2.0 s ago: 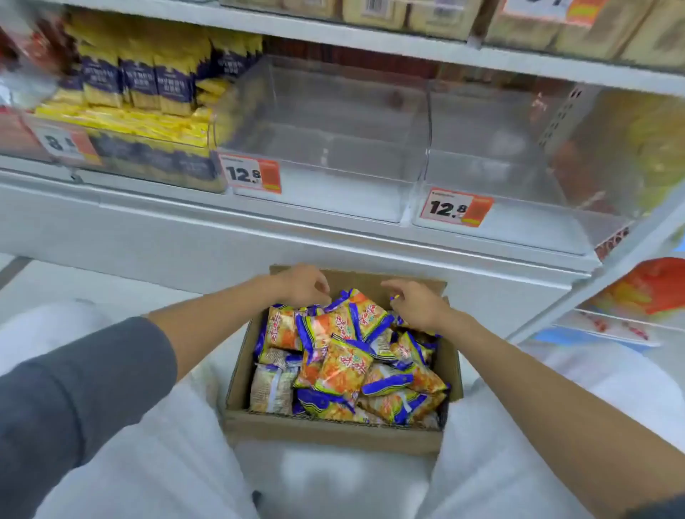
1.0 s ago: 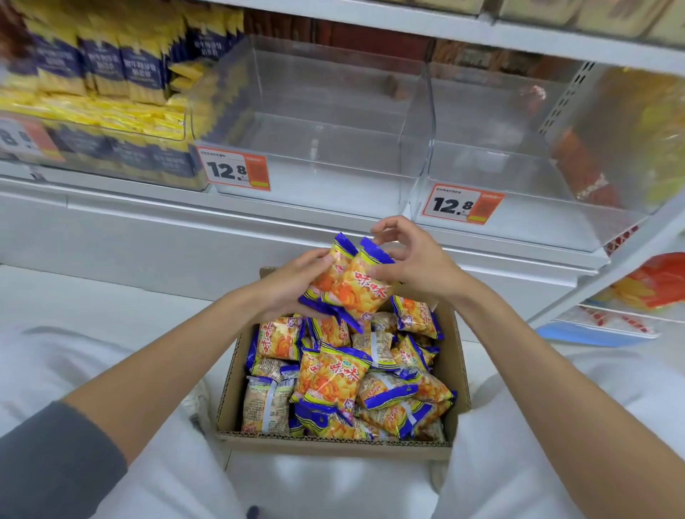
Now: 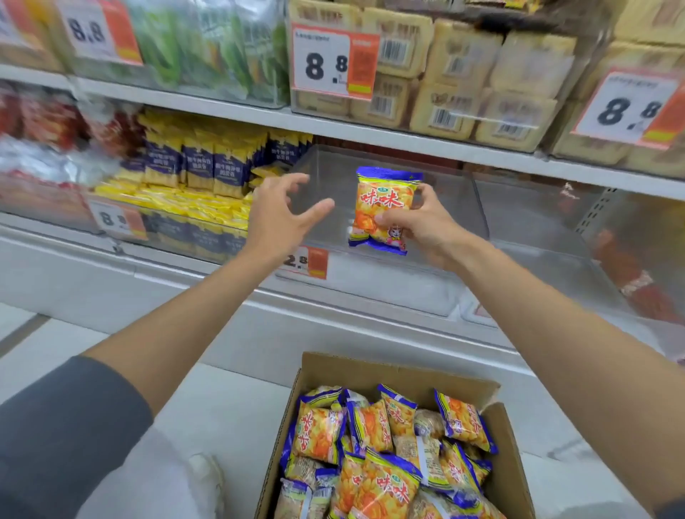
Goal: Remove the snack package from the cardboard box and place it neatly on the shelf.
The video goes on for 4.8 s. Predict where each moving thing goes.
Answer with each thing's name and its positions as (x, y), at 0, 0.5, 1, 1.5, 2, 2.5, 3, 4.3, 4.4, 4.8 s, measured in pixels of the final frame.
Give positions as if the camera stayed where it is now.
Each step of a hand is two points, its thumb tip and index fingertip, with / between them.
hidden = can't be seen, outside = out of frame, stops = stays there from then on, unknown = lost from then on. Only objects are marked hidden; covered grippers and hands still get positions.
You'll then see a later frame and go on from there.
yellow snack packet with blue edges: (348, 238) (324, 177) (326, 171) (329, 171) stops
yellow snack packet with blue edges: (381, 212) (334, 206) (328, 198) (328, 200) (330, 191) stops
yellow snack packet with blue edges: (398, 410) (398, 410) (398, 410) (398, 410) (398, 410) (398, 410) (398, 410) (382, 343) (381, 332) (362, 255)
left hand: (328, 200)/(308, 180) (296, 198)/(278, 175) (293, 198)/(278, 176) (292, 198)/(278, 175) (293, 198)/(275, 173) (364, 313)/(352, 317) (379, 412)/(352, 423) (391, 345)/(366, 331) (381, 336)/(362, 321) (358, 256)/(356, 245)
right hand: (374, 226)/(397, 196) (324, 219)/(337, 197) (322, 198)/(340, 187) (332, 197)/(346, 192) (338, 205)/(358, 181) (404, 332)/(398, 325) (428, 387)/(417, 389) (410, 333)/(410, 325) (399, 338)/(408, 316) (355, 276)/(357, 258)

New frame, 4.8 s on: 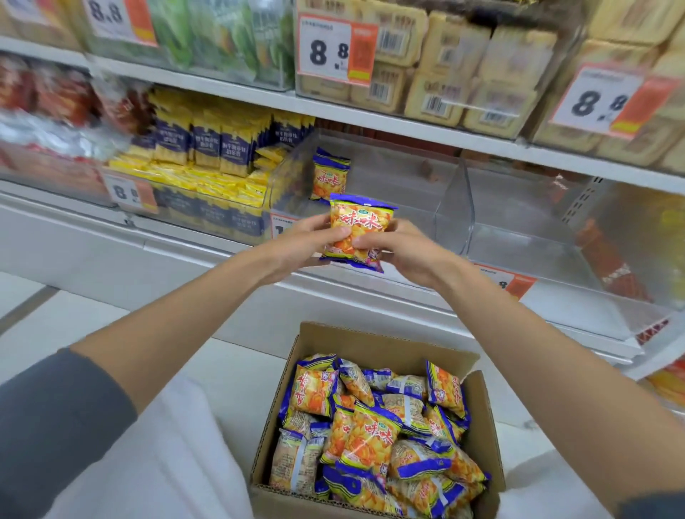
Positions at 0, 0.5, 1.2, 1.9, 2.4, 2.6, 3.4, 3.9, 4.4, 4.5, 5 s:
yellow snack packet with blue edges: (358, 232) (324, 209) (320, 207) (319, 198) (318, 202) (320, 195) stops
yellow snack packet with blue edges: (370, 440) (370, 440) (370, 440) (370, 440) (370, 440) (370, 440) (367, 434) (365, 355) (361, 340) (366, 344) (370, 304)
yellow snack packet with blue edges: (405, 411) (405, 411) (405, 411) (405, 411) (405, 411) (405, 411) (404, 408) (404, 406) (396, 363) (395, 363) (391, 320)
left hand: (353, 229)/(352, 221) (289, 186)/(273, 173) (284, 184)/(273, 174) (283, 183)/(272, 174) (286, 179)/(267, 177) (324, 201)/(311, 204) (368, 356)/(359, 355) (368, 357)/(366, 354) (368, 335)/(360, 333) (384, 329)/(375, 335) (384, 311)/(377, 294)
right hand: (350, 248)/(353, 233) (317, 217)/(325, 201) (314, 213)/(344, 188) (298, 206)/(332, 185) (327, 207)/(345, 192) (357, 210)/(363, 193) (372, 421)/(372, 407) (400, 416)/(395, 383) (412, 342)/(403, 340) (406, 337)/(400, 336) (384, 339)/(382, 314)

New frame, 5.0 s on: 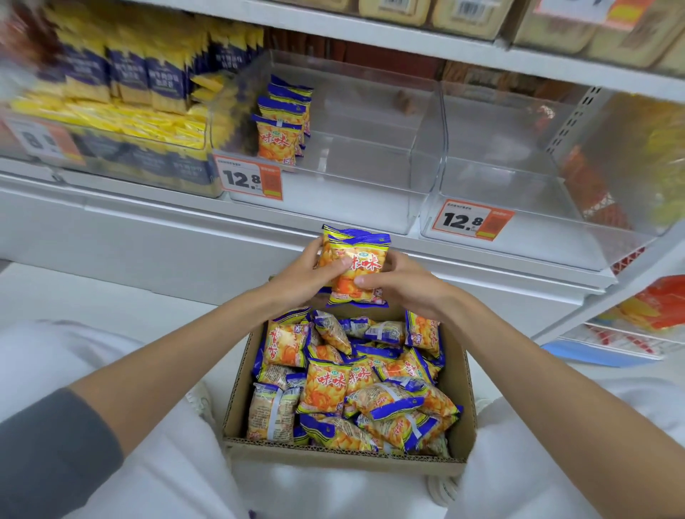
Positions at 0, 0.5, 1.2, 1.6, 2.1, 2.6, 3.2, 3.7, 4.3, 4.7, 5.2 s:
yellow snack packet with blue edges: (335, 251) (300, 78) (267, 131) stops
yellow snack packet with blue edges: (359, 268) (317, 118) (259, 148) (264, 145) stops
yellow snack packet with blue edges: (324, 387) (324, 387) (324, 387) (324, 387) (324, 387) (339, 318) (333, 307) (305, 215) (260, 150) (256, 150) (254, 150)
yellow snack packet with blue edges: (385, 400) (385, 400) (385, 400) (385, 400) (385, 400) (385, 400) (371, 331) (377, 244) (352, 129) (350, 138) (336, 130)
left hand: (350, 257)/(344, 241) (238, 128)/(226, 118) (215, 135)/(212, 124) (257, 151)/(249, 148) (313, 290)/(311, 291) (343, 335)/(340, 317) (339, 313)/(331, 293) (303, 209)/(300, 200) (255, 142)/(266, 142) (260, 136)/(262, 149) (309, 128)/(305, 107)
right hand: (351, 287)/(352, 262) (295, 131)/(325, 111) (260, 168)/(272, 156) (308, 159)/(308, 138) (373, 331)/(371, 323) (347, 322)/(348, 310) (379, 323)/(378, 328) (390, 227)/(382, 221) (369, 115)/(363, 106) (360, 124)/(360, 118) (337, 120)/(346, 114)

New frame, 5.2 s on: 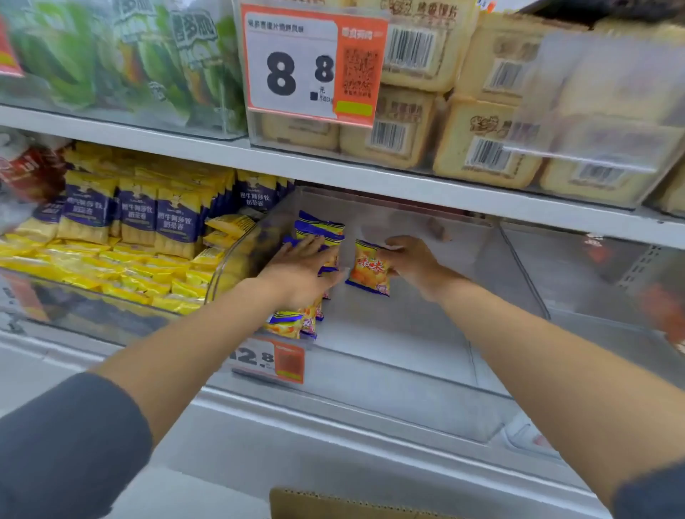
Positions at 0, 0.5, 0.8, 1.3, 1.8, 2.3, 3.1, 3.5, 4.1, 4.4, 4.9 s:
yellow snack packet with blue edges: (371, 268) (362, 258) stops
yellow snack packet with blue edges: outside outside outside outside outside outside outside outside outside outside (391, 444)
left hand: (342, 271)/(337, 244) (339, 268)/(339, 242) (339, 269)/(338, 243) (386, 318)/(374, 320) outside outside outside outside/(401, 487) (351, 517)/(341, 503) (373, 515)/(347, 490) (405, 488)/(386, 461)
right hand: (374, 258)/(384, 250) (362, 264)/(381, 248) (359, 265)/(389, 252) (420, 314)/(425, 304) outside outside outside outside outside outside outside/(409, 453)

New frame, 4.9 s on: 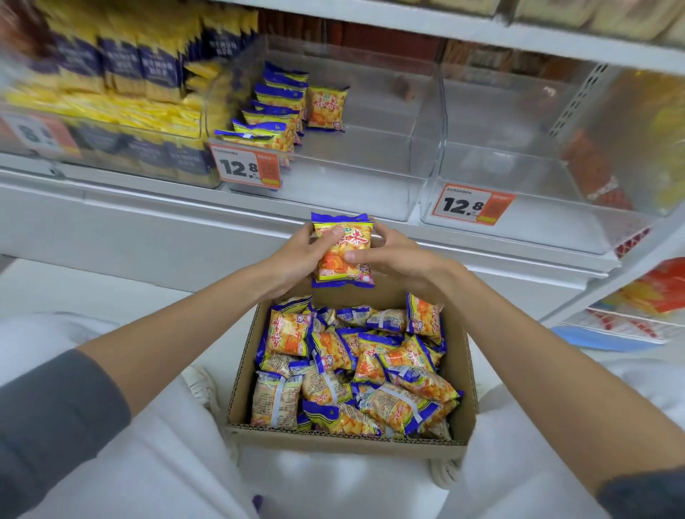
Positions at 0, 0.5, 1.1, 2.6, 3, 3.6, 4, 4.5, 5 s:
yellow snack packet with blue edges: (340, 222) (359, 71) (319, 96) (321, 102) stops
yellow snack packet with blue edges: (342, 253) (359, 107) (314, 120) stops
yellow snack packet with blue edges: (331, 349) (331, 349) (331, 349) (331, 349) (331, 352) (361, 309) (347, 305) (343, 283) (338, 248)
yellow snack packet with blue edges: (424, 318) (424, 318) (424, 318) (424, 318) (424, 318) (424, 318) (406, 310) (361, 287) (357, 255)
left hand: (343, 230)/(337, 230) (312, 86)/(308, 85) (292, 117)/(293, 109) (312, 278)/(311, 283) (304, 290)/(304, 289) (358, 306)/(353, 299) (350, 312)/(341, 301) (366, 270)/(370, 292) (363, 238)/(351, 240)
right hand: (345, 260)/(352, 227) (350, 121)/(368, 106) (304, 130)/(313, 113) (360, 314)/(353, 309) (341, 363)/(331, 332) (396, 293)/(396, 269) (399, 330)/(410, 292) (366, 308)/(358, 258) (353, 269)/(368, 236)

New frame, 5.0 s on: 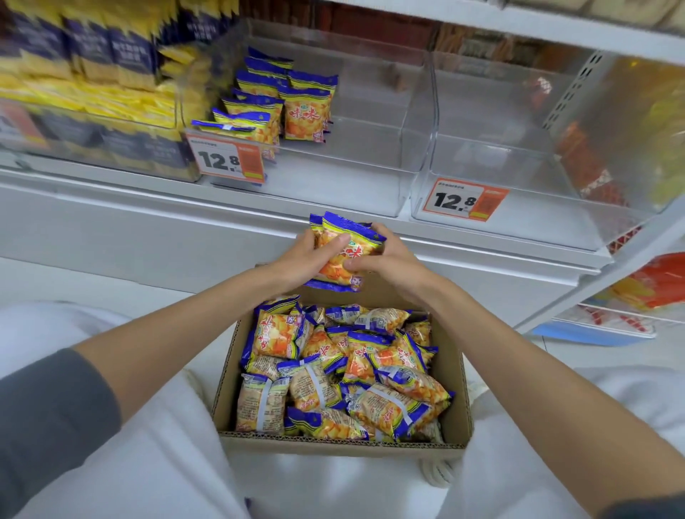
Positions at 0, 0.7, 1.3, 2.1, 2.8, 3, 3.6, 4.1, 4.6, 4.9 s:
yellow snack packet with blue edges: (324, 246) (315, 93) (300, 101) (300, 112) stops
yellow snack packet with blue edges: (345, 253) (308, 119) (292, 126) (297, 138) stops
yellow snack packet with blue edges: (277, 334) (277, 334) (277, 334) (277, 334) (322, 290) (354, 289) (341, 294) (341, 263) (325, 242) (322, 225)
yellow snack packet with blue edges: hidden hidden hidden hidden hidden hidden (395, 304) (374, 265) (366, 243) (359, 235)
left hand: (351, 235)/(339, 237) (302, 88)/(283, 66) (289, 125)/(289, 96) (300, 283)/(290, 284) (308, 280)/(283, 268) (352, 299)/(350, 298) (347, 298)/(339, 290) (366, 266)/(356, 262) (354, 253)/(339, 238) (353, 234)/(338, 216)
right hand: (341, 267)/(357, 233) (311, 143)/(312, 120) (296, 149)/(304, 125) (345, 311)/(339, 303) (333, 298)/(337, 296) (370, 301)/(370, 296) (402, 291)/(401, 298) (393, 260)/(391, 259) (368, 263)/(379, 258) (358, 252)/(375, 212)

